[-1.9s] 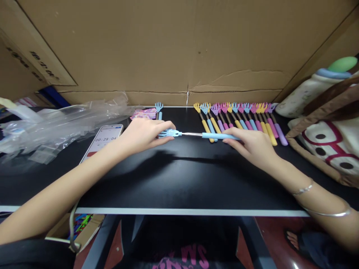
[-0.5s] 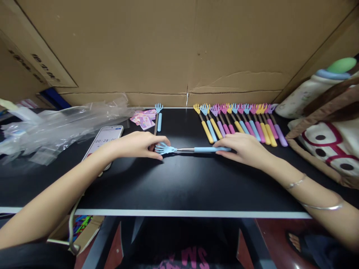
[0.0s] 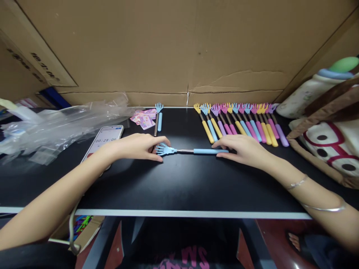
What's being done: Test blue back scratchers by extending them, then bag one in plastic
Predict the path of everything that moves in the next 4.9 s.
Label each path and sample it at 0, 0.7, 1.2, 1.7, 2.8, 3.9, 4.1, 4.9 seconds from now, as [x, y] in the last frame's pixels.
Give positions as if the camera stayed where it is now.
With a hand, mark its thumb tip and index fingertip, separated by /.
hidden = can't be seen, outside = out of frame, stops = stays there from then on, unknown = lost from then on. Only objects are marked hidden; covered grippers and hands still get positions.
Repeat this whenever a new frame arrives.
blue back scratcher: [193, 151] [193, 152] [194, 152] [194, 151] [199, 139] [199, 122] stops
left hand: [163, 159]/[167, 148] [162, 158]/[167, 150] [161, 158]/[167, 149] [161, 159]/[168, 149] [156, 151]/[159, 142] [158, 150]/[160, 140] [158, 150]/[160, 141] [160, 140]/[165, 130]
right hand: [217, 154]/[215, 148] [221, 154]/[219, 152] [221, 155]/[219, 152] [210, 152]/[208, 150] [197, 137]/[197, 137] [197, 120]/[197, 121] [194, 118]/[193, 121] [183, 149]/[187, 152]

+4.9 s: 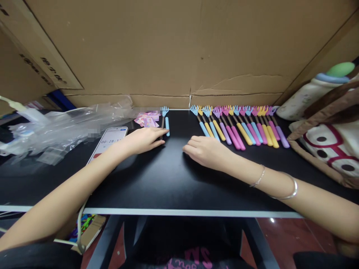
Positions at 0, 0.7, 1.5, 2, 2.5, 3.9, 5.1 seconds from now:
metal back scratcher rod with blue claw: [163, 122] [186, 156] [174, 150] [171, 150] [170, 149] [173, 132] [175, 136]
blue handle grip: [167, 126] [189, 148] [208, 156] [209, 154] [221, 152] [231, 124] [223, 139]
left hand: [164, 142]/[169, 131] [185, 178]/[196, 175] [176, 157]/[182, 156] [163, 148]/[168, 144] [161, 147]/[164, 147] [168, 133]/[168, 131] [170, 136]/[169, 135]
right hand: [187, 150]/[190, 153] [193, 155]/[192, 153] [214, 156]/[213, 154] [213, 156]/[210, 150] [225, 152]/[218, 151] [231, 128]/[225, 124] [223, 142]/[219, 139]

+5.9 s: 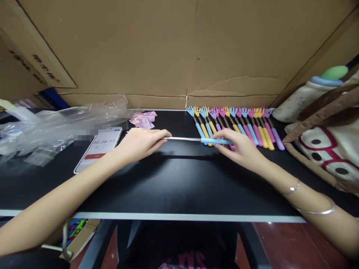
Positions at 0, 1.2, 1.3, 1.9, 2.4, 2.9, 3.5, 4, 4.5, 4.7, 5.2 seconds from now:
metal back scratcher rod with blue claw: [171, 138] [172, 143] [173, 143] [172, 143] [172, 143] [172, 147] [173, 145] stops
blue handle grip: [218, 141] [218, 146] [218, 146] [216, 149] [217, 147] [217, 145] [217, 151] [215, 146] [215, 145] [213, 152] [214, 151]
left hand: [164, 139]/[165, 138] [167, 143]/[172, 141] [168, 142]/[171, 140] [168, 144]/[171, 140] [168, 144]/[171, 142] [172, 148]/[173, 149] [171, 145]/[173, 141] [171, 147]/[172, 148] [170, 144]/[171, 141] [169, 141]/[172, 139] [170, 146]/[172, 142]
right hand: [217, 145]/[213, 142] [215, 149]/[210, 146] [215, 148]/[210, 145] [213, 149]/[208, 150] [214, 149]/[208, 147] [215, 147]/[210, 142] [213, 150]/[206, 153] [212, 149]/[207, 145] [211, 148]/[206, 144] [208, 150]/[203, 150] [209, 151]/[204, 151]

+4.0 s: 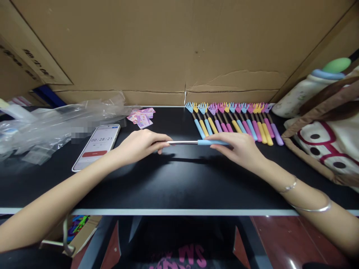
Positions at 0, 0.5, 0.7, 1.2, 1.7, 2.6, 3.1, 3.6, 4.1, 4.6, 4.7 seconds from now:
blue handle grip: [214, 142] [214, 141] [212, 148] [213, 147] [213, 147] [214, 146] [213, 146] [214, 154] [212, 153] [210, 150] [210, 150]
left hand: [169, 144]/[171, 145] [169, 140]/[170, 138] [167, 138]/[170, 135] [169, 142]/[171, 138] [170, 142]/[171, 140] [173, 149]/[172, 155] [172, 148]/[168, 152] [174, 150]/[171, 150] [172, 149]/[170, 148] [171, 148]/[166, 148] [171, 148]/[166, 148]
right hand: [211, 145]/[206, 141] [210, 144]/[205, 140] [207, 146]/[201, 146] [208, 147]/[203, 147] [208, 147]/[204, 146] [211, 148]/[206, 142] [209, 146]/[205, 142] [211, 152]/[206, 159] [208, 151]/[203, 158] [206, 150]/[199, 152] [205, 150]/[199, 152]

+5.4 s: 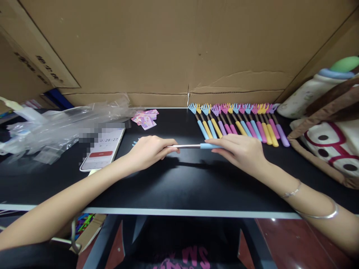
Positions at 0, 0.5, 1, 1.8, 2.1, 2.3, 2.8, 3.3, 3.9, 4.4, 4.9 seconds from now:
metal back scratcher rod with blue claw: [174, 146] [173, 139] [175, 136] [175, 140] [175, 141] [175, 144] [177, 139] [176, 140] [175, 142] [177, 144] [177, 141]
blue handle grip: [216, 146] [216, 138] [221, 137] [219, 142] [219, 141] [218, 141] [220, 140] [218, 146] [218, 143] stops
left hand: [177, 147]/[175, 152] [169, 140]/[169, 138] [167, 138]/[170, 135] [168, 142]/[171, 139] [171, 144]/[173, 141] [171, 148]/[173, 147] [171, 142]/[175, 137] [168, 138]/[173, 138] [171, 145]/[174, 142] [175, 147]/[178, 144] [173, 142]/[176, 138]
right hand: [212, 148]/[207, 141] [216, 140]/[214, 139] [218, 140]/[216, 140] [218, 140]/[217, 148] [219, 140]/[217, 141] [218, 142]/[219, 139] [220, 140]/[218, 139] [216, 144]/[214, 147] [216, 144]/[216, 144] [219, 141]/[218, 138] [219, 141]/[216, 141]

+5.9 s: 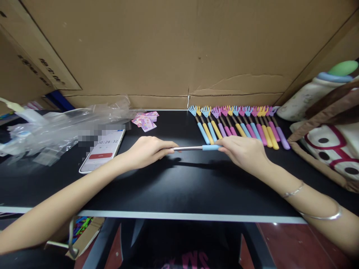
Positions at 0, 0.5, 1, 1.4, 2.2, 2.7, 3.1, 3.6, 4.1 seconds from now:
metal back scratcher rod with blue claw: [177, 149] [175, 142] [176, 141] [177, 141] [177, 143] [175, 146] [175, 141] [175, 145] [175, 146]
left hand: [173, 149]/[177, 149] [170, 144]/[173, 140] [167, 141]/[165, 142] [167, 140]/[165, 139] [171, 141]/[165, 142] [172, 147]/[168, 148] [171, 141]/[169, 141] [171, 142]/[168, 141] [172, 146]/[169, 144]
right hand: [218, 146]/[217, 145] [217, 145]/[216, 141] [219, 145]/[221, 141] [219, 142]/[222, 144] [216, 143]/[216, 148] [217, 148]/[212, 147] [217, 145]/[211, 145] [211, 147]/[206, 152] [212, 148]/[208, 151]

